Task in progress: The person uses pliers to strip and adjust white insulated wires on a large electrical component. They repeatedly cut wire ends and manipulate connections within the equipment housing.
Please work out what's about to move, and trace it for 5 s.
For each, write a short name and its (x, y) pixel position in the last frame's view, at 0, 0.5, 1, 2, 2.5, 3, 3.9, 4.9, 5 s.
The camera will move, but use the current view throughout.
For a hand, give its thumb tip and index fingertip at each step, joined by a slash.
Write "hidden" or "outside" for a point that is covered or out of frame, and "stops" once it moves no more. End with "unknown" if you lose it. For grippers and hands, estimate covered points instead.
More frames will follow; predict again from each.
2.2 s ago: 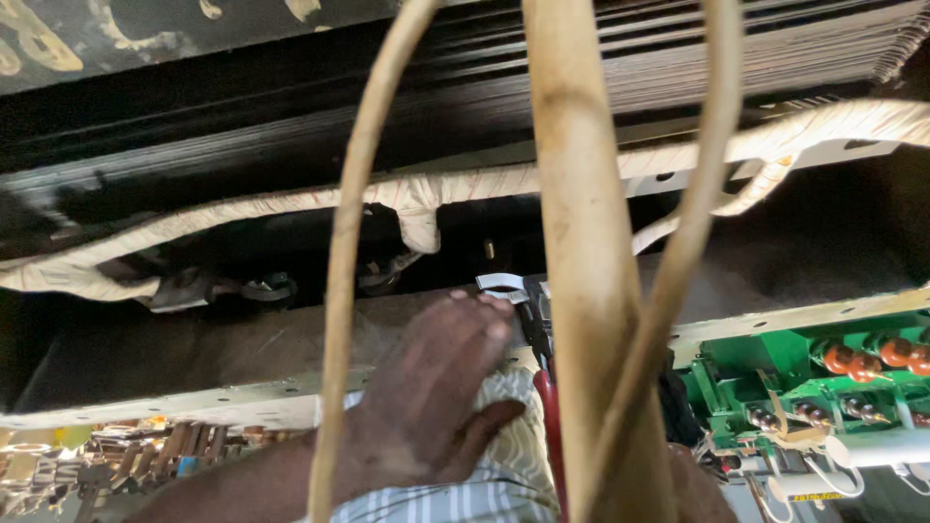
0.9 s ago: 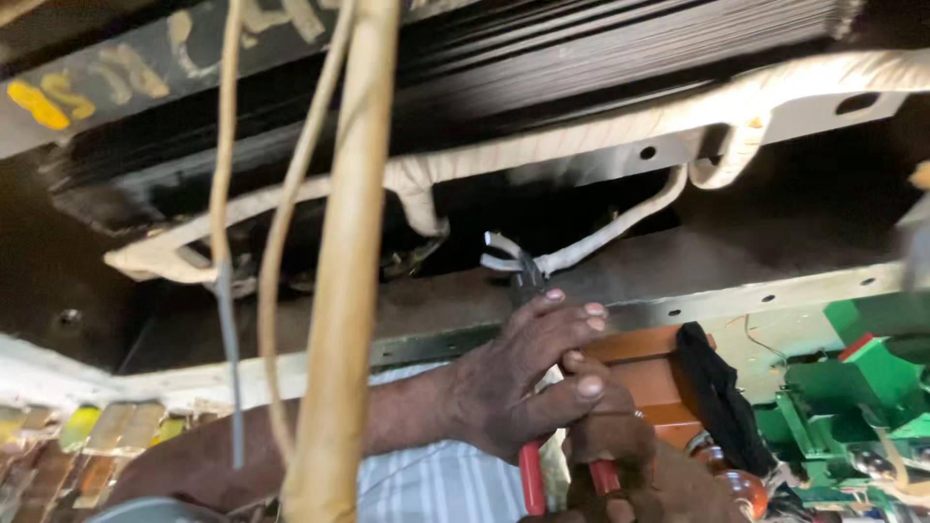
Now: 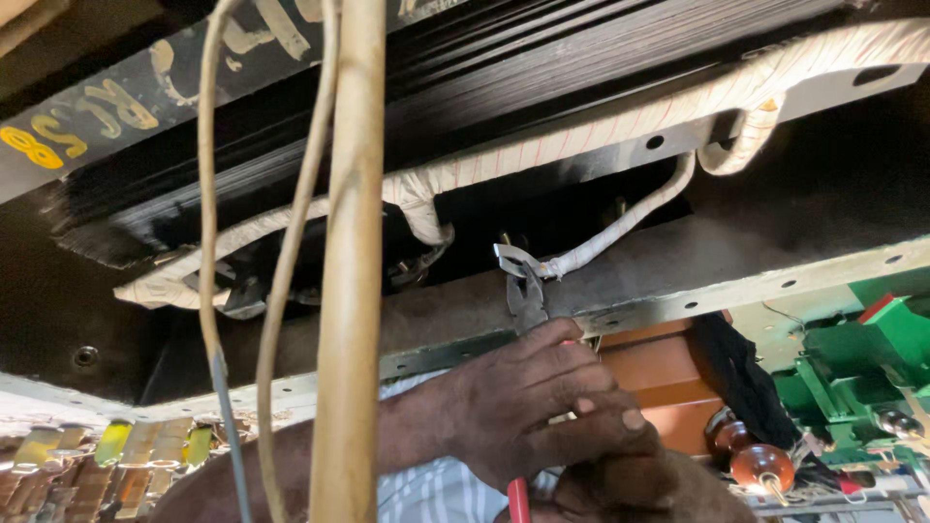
red-handled pliers: (541, 385) (531, 358) (528, 351) (595, 365) (594, 328) (600, 263) (638, 293) (630, 278) (625, 281)
thin white wire with forked end: (610, 235) (609, 234) (619, 227) (624, 225) (652, 226) (631, 244) (563, 275) (686, 209) (547, 261)
left hand: (589, 457)/(639, 414) (583, 421)/(603, 407) (573, 415)/(590, 401) (589, 416)/(646, 342) (581, 375)/(652, 302) (805, 111)/(713, 146) (809, 188)/(690, 188) (680, 309)/(600, 272) (678, 311)/(576, 292)
right hand: (548, 505)/(580, 484) (539, 504)/(579, 485) (535, 488)/(585, 468) (570, 450)/(651, 411) (545, 408)/(579, 382) (627, 319)/(624, 300) (728, 338)/(733, 316) (693, 293)/(667, 268) (693, 284)/(664, 258)

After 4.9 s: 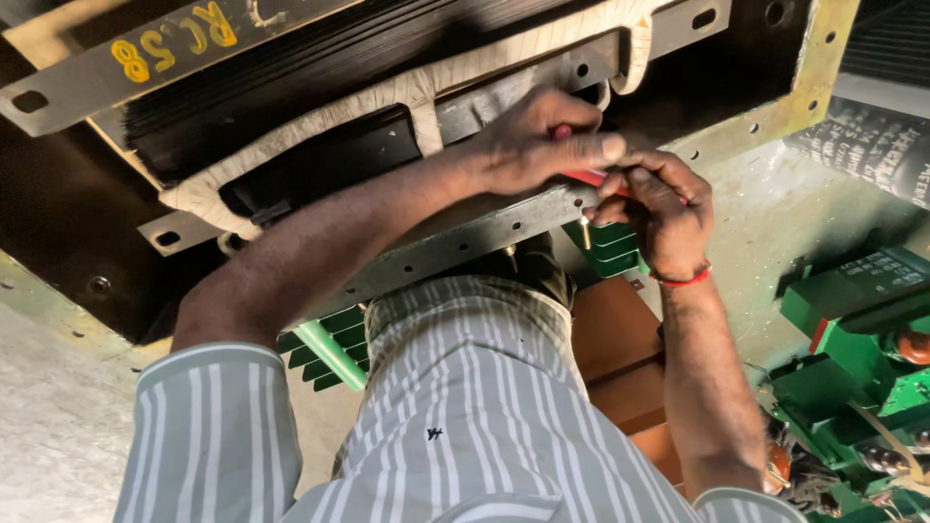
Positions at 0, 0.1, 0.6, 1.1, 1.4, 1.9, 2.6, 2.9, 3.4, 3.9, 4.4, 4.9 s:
red-handled pliers: (578, 166) (575, 162) (569, 171) (539, 171) (531, 154) (564, 126) (679, 117) (637, 121) (645, 121) (584, 102) (596, 55) (576, 74)
thin white wire with forked end: (603, 99) (517, 157) (574, 124) (541, 134) (539, 119) (564, 84) (540, 144) (539, 150) (540, 159) (533, 157) (541, 140) (513, 114)
left hand: (611, 142)/(556, 161) (606, 119)/(540, 157) (581, 237)/(557, 230) (552, 302)/(540, 288) (544, 242)/(518, 255) (596, 210)/(568, 94) (493, 198)/(489, 184) (487, 212)/(485, 185) (487, 211)/(484, 193) (488, 208)/(486, 193) (492, 224)/(497, 200) (504, 264)/(453, 198)
right hand: (626, 181)/(605, 170) (625, 177)/(602, 166) (695, 170)/(663, 196) (615, 145)/(613, 174) (616, 107)/(614, 145) (651, 139)/(661, 89) (732, 120)/(738, 76) (693, 146)/(677, 83) (657, 160)/(699, 42) (600, 130)/(602, 48) (601, 64)/outside (599, 112)/(626, 38)

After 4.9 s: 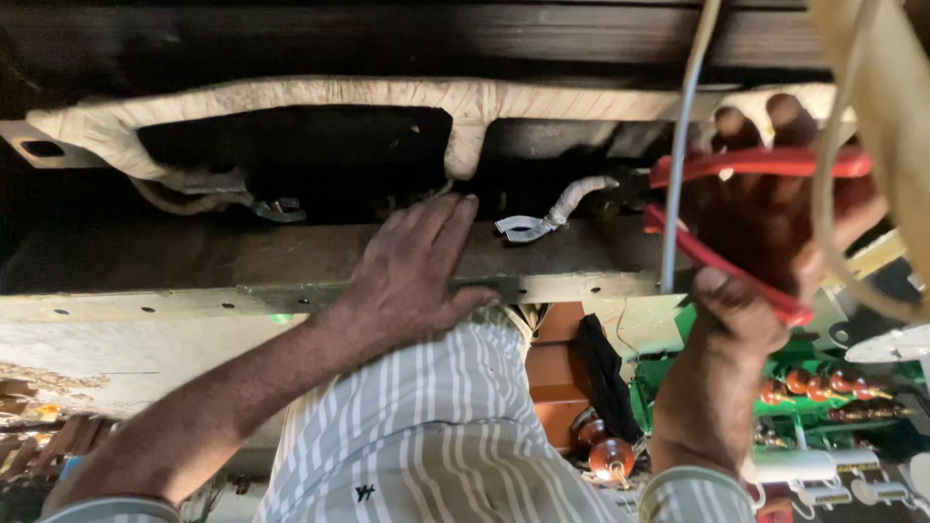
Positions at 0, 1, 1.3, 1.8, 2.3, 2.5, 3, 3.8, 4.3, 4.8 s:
red-handled pliers: (697, 200) (621, 269) (573, 270) (579, 264) (603, 262) (601, 260) (709, 278) (693, 180) (670, 187) (643, 200)
thin white wire with forked end: (589, 185) (593, 188) (580, 188) (585, 187) (588, 189) (588, 189) (588, 189) (590, 193) (571, 182) (549, 169)
left hand: (493, 303)/(463, 204) (484, 297)/(461, 181) (485, 296)/(463, 182) (488, 291)/(469, 192) (504, 284)/(467, 212) (500, 281)/(454, 195) (501, 274)/(484, 208) (488, 224)/(471, 228) (494, 231)/(475, 229) (525, 235)/(485, 219)
right hand: (700, 267)/(784, 201) (626, 344)/(672, 314) (613, 325)/(635, 272) (595, 312)/(624, 278) (608, 309)/(659, 278) (602, 308)/(627, 268) (731, 325)/(783, 276) (700, 242)/(749, 104) (666, 199)/(771, 111) (635, 208)/(727, 149)

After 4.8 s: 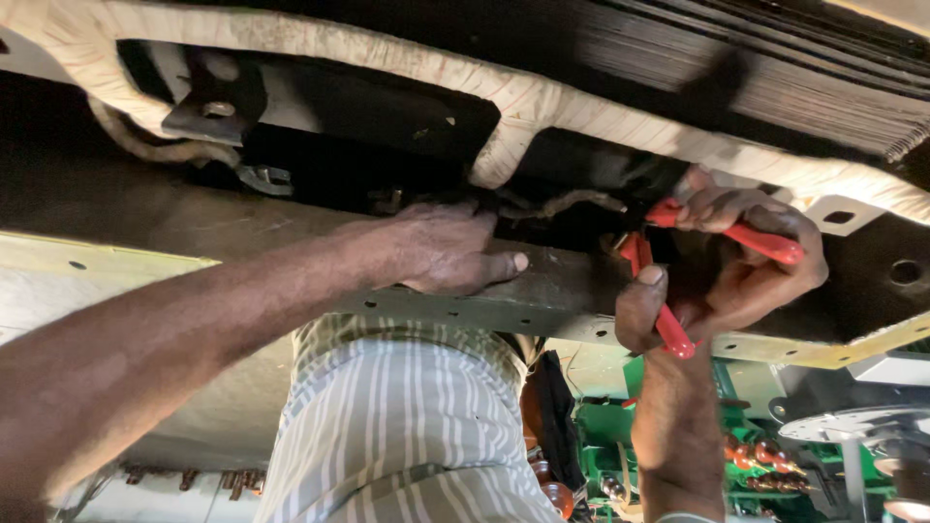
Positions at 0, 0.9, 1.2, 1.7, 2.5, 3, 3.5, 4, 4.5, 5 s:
red-handled pliers: (676, 247) (664, 245) (662, 247) (685, 328) (599, 315) (821, 356) (744, 312) (727, 280) (713, 214) (851, 357)
thin white wire with forked end: (581, 196) (582, 199) (581, 198) (591, 203) (592, 214) (604, 214) (603, 214) (601, 213) (594, 209) (612, 207)
left hand: (534, 260)/(489, 236) (529, 289)/(505, 211) (523, 296)/(493, 244) (519, 299)/(499, 220) (517, 306)/(519, 273) (532, 330)/(504, 207) (478, 338)/(485, 238) (473, 338)/(479, 247) (470, 331)/(479, 262) (484, 313)/(511, 213)
right hand: (667, 254)/(775, 212) (648, 241)/(755, 201) (643, 251)/(734, 206) (658, 390)/(734, 331) (575, 354)/(574, 322) (773, 393)/outside (719, 351)/outside (700, 310)/(858, 271) (720, 252)/(778, 173) (847, 409)/outside

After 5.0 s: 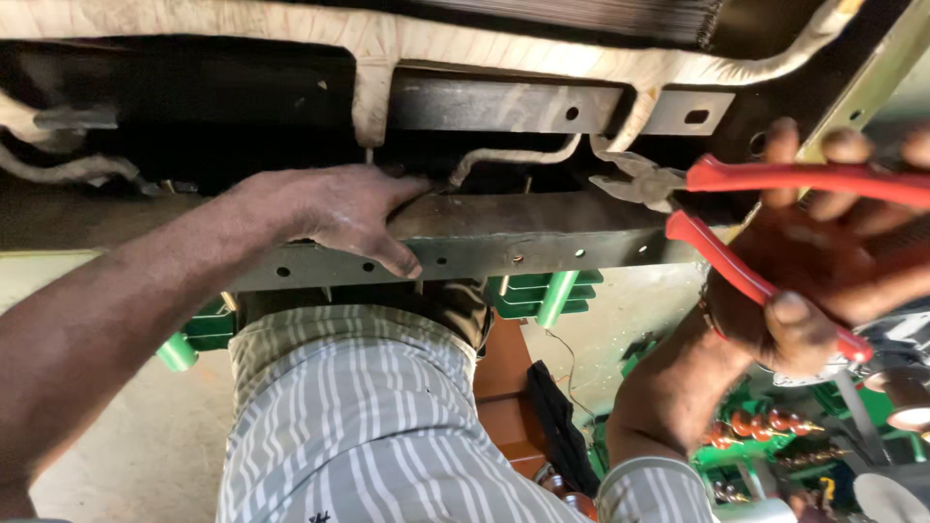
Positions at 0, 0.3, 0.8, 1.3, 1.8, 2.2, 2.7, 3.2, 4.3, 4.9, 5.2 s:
red-handled pliers: (734, 215) (706, 305) (615, 408) (736, 345) (882, 68) (779, 27) (699, 25) (752, 72) (748, 139) (651, 243) (645, 230)
thin white wire with forked end: (506, 155) (502, 144) (529, 150) stops
thick white wrapped lead with flat metal end: (814, 36) (814, 36) (814, 36) (757, 63) (638, 130) (651, 142) (598, 147) (634, 160) (606, 152) (603, 160) (611, 164)
left hand: (413, 282)/(424, 191) (417, 267)/(433, 143) (507, 191)/(529, 120) (829, 63)/(810, 24) (583, 185)/(561, 172) (568, 191)/(530, 218) (495, 170)/(462, 177) (555, 228)/(528, 230) (485, 159)/(462, 169) (486, 165)/(452, 172) (496, 175)/(463, 174)
right hand: (744, 259)/outside (733, 389)/(910, 334) (658, 435)/(751, 385) (792, 373)/(897, 286) outside outside (683, 47)/(684, 18) (729, 98)/(730, 66) (756, 200)/outside (619, 250)/(645, 218) (600, 276)/(630, 270)

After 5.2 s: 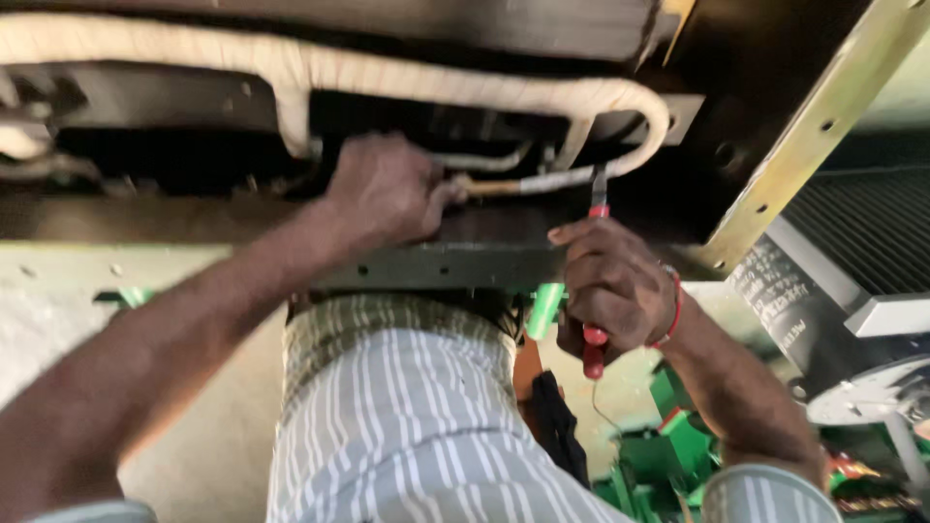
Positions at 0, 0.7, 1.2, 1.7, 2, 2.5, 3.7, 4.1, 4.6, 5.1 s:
red-handled pliers: (597, 254) (627, 228) (694, 222) (762, 313) (736, 336) (665, 342) (639, 481) (619, 419) (628, 275) (664, 246)
thick white wrapped lead with flat metal end: (578, 177) (569, 172) (574, 173) (579, 165) (574, 162) (578, 153) (652, 233) stops
left hand: (461, 185)/(430, 182) (467, 186)/(445, 185) (449, 188)/(446, 177) (433, 184)/(429, 168) (432, 177)/(425, 165) (440, 166)/(427, 152) (527, 356)/(515, 304) (514, 392)/(494, 364) (498, 330)/(483, 276) (311, 270)/(319, 256)
right hand: (549, 300)/(575, 298) (601, 269)/(627, 216) (708, 277)/(899, 200) (762, 390)/outside (802, 412)/outside (721, 396)/(818, 332) outside/(797, 487) (712, 492)/(832, 467) (635, 320)/(647, 308) (645, 284)/(661, 278)

